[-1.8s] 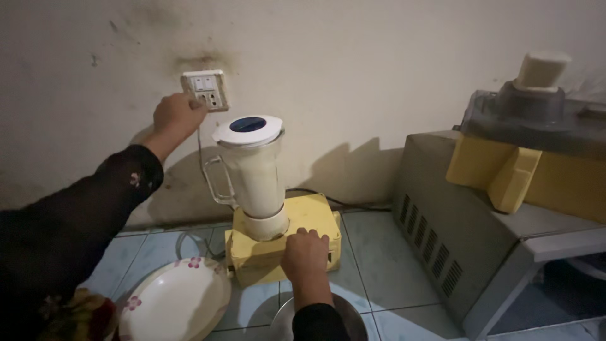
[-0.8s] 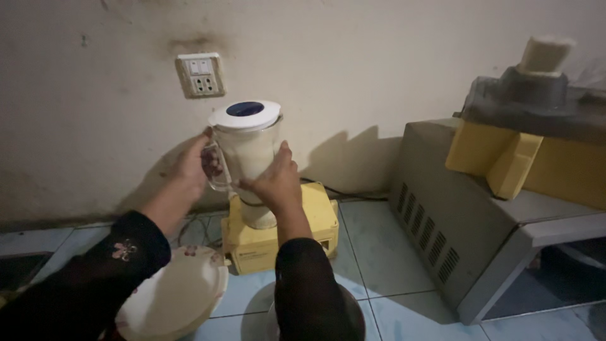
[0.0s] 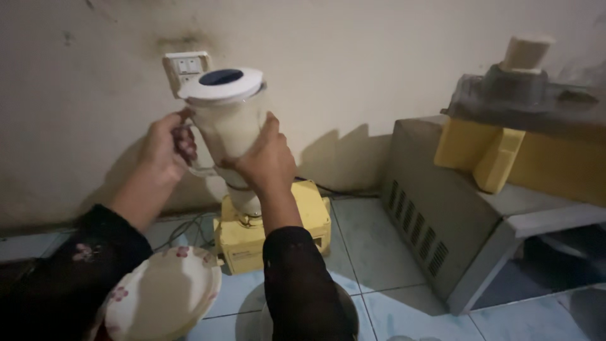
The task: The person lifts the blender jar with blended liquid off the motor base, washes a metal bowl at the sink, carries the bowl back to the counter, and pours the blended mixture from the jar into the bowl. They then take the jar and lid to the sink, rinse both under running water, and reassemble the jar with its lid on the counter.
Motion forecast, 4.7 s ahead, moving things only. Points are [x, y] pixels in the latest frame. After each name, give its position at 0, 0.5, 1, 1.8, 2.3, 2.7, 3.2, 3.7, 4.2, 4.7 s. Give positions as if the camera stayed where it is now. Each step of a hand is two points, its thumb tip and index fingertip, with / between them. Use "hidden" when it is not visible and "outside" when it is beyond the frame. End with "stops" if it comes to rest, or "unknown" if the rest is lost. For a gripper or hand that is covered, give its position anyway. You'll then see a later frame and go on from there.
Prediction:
clear blender jar with handle: [234, 147] [215, 207] [195, 300] [217, 312] [223, 316] [220, 319] [213, 340] outside hidden hidden
white blender lid with blue cap: [222, 82] [205, 141] [193, 224] [217, 250] [222, 258] [221, 264] [208, 281] [235, 303] hidden hidden
left hand: [180, 117]/[189, 116] [153, 177]/[164, 176] [135, 261]/[141, 270] [173, 273]/[178, 282] [181, 278]/[189, 286] [179, 285]/[188, 282] [156, 289]/[146, 263] outside/[427, 316] outside/[569, 302] [602, 334]/[588, 326]
right hand: [221, 167]/[273, 116] [194, 238]/[258, 180] outside/[242, 261] outside/[259, 274] outside/[270, 276] outside/[272, 274] [240, 331]/[267, 291] outside/[421, 328] outside outside

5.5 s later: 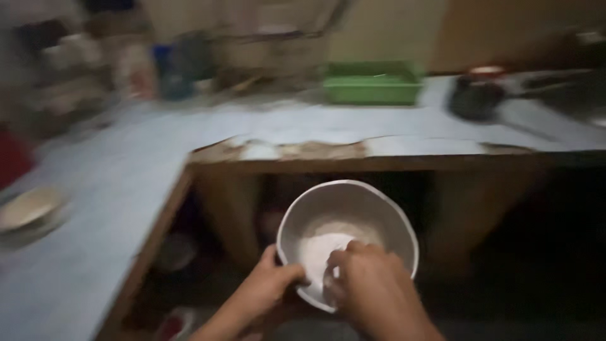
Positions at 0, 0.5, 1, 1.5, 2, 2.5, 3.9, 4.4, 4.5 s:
dull aluminium bowl with spout: [347, 243] [596, 220] outside outside outside outside outside outside outside
left hand: [306, 274]/[299, 247] [543, 224]/[515, 208] outside outside outside [553, 57]/[536, 61] [549, 45]/[549, 52] [598, 74]/[584, 93] [604, 76]/[595, 94]
right hand: [331, 285]/[334, 272] [590, 243]/[584, 235] outside outside outside outside outside outside/[603, 91] outside/[605, 86]

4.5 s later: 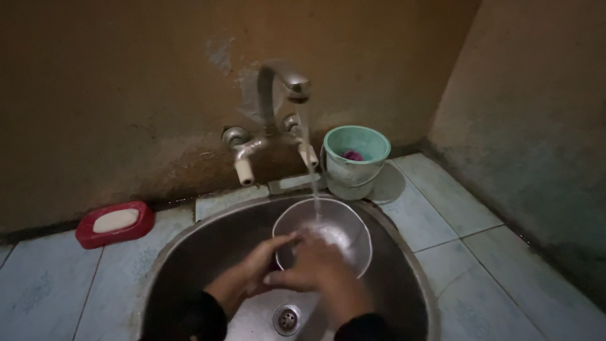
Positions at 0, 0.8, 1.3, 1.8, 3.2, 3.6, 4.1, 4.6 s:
dull aluminium bowl with spout: [324, 237] [297, 220] [293, 226] [304, 230] [292, 242] [314, 235] [296, 229] [292, 258]
left hand: [290, 232]/[304, 243] [277, 217]/[280, 227] [270, 219]/[275, 230] [313, 254]/[326, 220] [273, 261]/[279, 254] [278, 228]/[280, 222] [272, 233]/[271, 238] [271, 269]/[274, 271]
right hand: [273, 284]/[300, 247] [293, 267]/[286, 259] [291, 265]/[279, 251] [342, 207]/[328, 217] [297, 217]/[306, 222] [288, 260]/[285, 257] [292, 271]/[288, 270] [305, 235]/[299, 231]

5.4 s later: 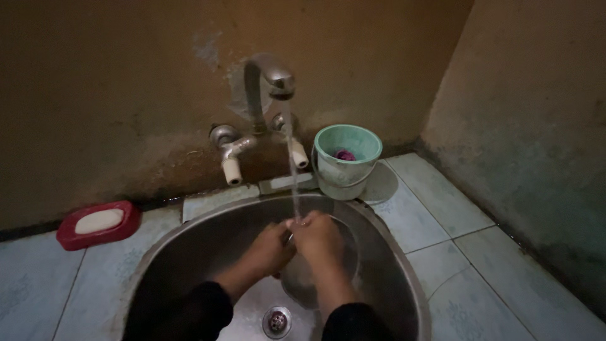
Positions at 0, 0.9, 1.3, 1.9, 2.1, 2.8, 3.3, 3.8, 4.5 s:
dull aluminium bowl with spout: [320, 260] [271, 295] [270, 304] [278, 310] [273, 307] [279, 301] [297, 267] [297, 259] outside
left hand: [297, 247]/[298, 228] [283, 199]/[283, 208] [293, 222]/[294, 216] [274, 190]/[267, 202] [243, 160]/[256, 188] [250, 163]/[246, 169] [256, 181]/[246, 186] [269, 249]/[265, 220] outside/[176, 290]
right hand: [288, 220]/[301, 229] [288, 255]/[286, 256] [279, 259]/[278, 257] [286, 267]/[285, 270] [280, 261]/[277, 261] [291, 251]/[286, 252] [319, 225]/[314, 226] [332, 217]/[326, 214] [238, 310]/outside

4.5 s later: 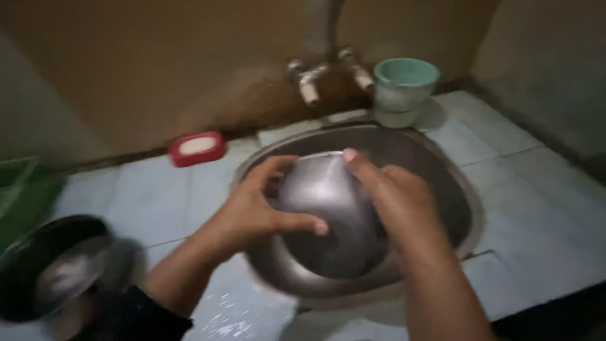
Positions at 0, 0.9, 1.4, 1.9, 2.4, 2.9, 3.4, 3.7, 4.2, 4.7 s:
dull aluminium bowl with spout: [329, 214] outside hidden hidden hidden hidden hidden hidden hidden hidden
left hand: [322, 225]/[300, 159] outside unknown
right hand: [357, 157]/[364, 189] outside unknown

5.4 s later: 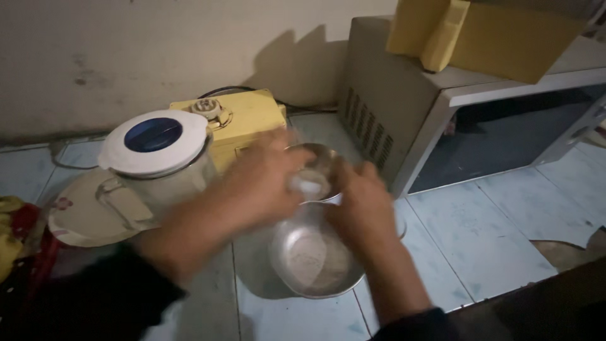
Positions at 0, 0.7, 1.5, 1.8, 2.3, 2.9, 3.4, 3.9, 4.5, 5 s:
clear blender jar with handle: [170, 189] [180, 203] [190, 207] [190, 207] [181, 191] [187, 206] [196, 213] [195, 219] [208, 223] [218, 224]
white blender lid with blue cap: [154, 140] [181, 118] [230, 196] [252, 198] [252, 202] [252, 202] [252, 202] [252, 202] hidden hidden
dull aluminium bowl with spout: [317, 251] [317, 251] [317, 251] [317, 251] [317, 251] [317, 251] [316, 246] [304, 245] stops
left hand: [294, 194]/[305, 152] [201, 160]/[176, 77] [242, 143]/[231, 115] [227, 159]/[221, 132] [106, 162]/[133, 185] [126, 165]/[122, 182] [154, 158]/[152, 177] [185, 162]/[174, 181] [205, 171]/[195, 186] [216, 174]/[204, 188]
right hand: [330, 208]/[335, 174] [171, 175]/[206, 129] [246, 204]/[247, 202] [249, 215]/[247, 212] [191, 218]/[221, 184] [347, 219]/[349, 214] [364, 253]/[360, 257] [349, 245]/[347, 254] [348, 243]/[342, 250] [344, 247]/[342, 252]

